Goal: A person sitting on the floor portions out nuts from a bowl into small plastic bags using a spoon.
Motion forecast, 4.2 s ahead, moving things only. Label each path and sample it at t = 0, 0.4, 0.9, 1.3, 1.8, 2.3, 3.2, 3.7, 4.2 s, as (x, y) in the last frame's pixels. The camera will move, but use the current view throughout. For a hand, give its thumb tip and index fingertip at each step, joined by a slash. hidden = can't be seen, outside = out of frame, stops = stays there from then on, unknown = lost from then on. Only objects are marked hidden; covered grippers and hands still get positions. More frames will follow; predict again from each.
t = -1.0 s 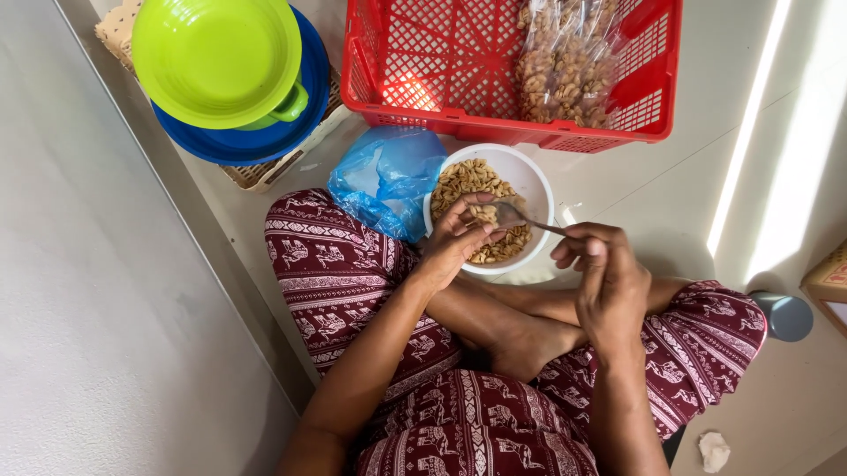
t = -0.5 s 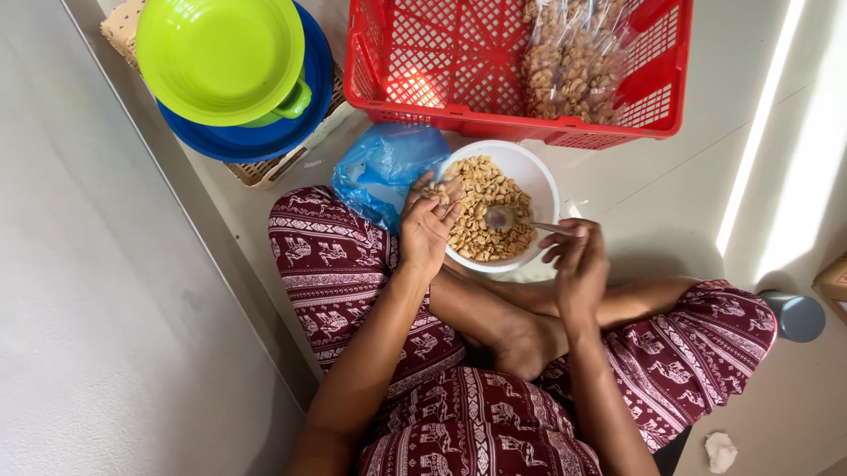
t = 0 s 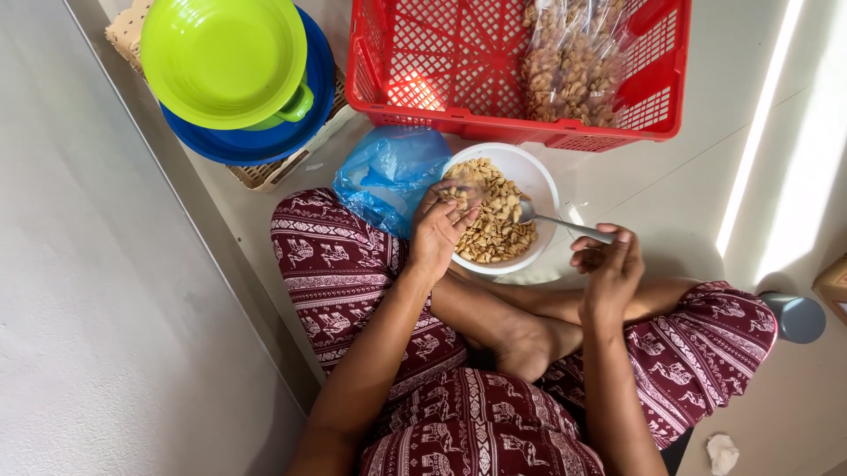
metal spoon: (559, 223) (583, 208) (590, 213) (557, 218) (554, 218) (545, 222) (536, 221) stops
small clear plastic bag of nuts: (461, 200) (480, 206) (487, 207) (487, 213) (489, 217) (496, 226) (491, 213) (495, 230) (516, 222)
left hand: (452, 202)/(452, 179) (475, 214)/(474, 194) (474, 217)/(473, 200) (479, 220)/(485, 196) (478, 218)/(491, 201) (489, 219)/(502, 200) (492, 221)/(501, 188) (510, 237)/(513, 216) (494, 215)/(513, 198)
right hand: (632, 234)/(605, 227) (676, 230)/(641, 223) (696, 239)/(661, 229) (641, 228)/(606, 222) (629, 234)/(598, 225) (607, 230)/(580, 227) (613, 226)/(632, 212) (509, 233)/(517, 222) (548, 209)/(546, 212)

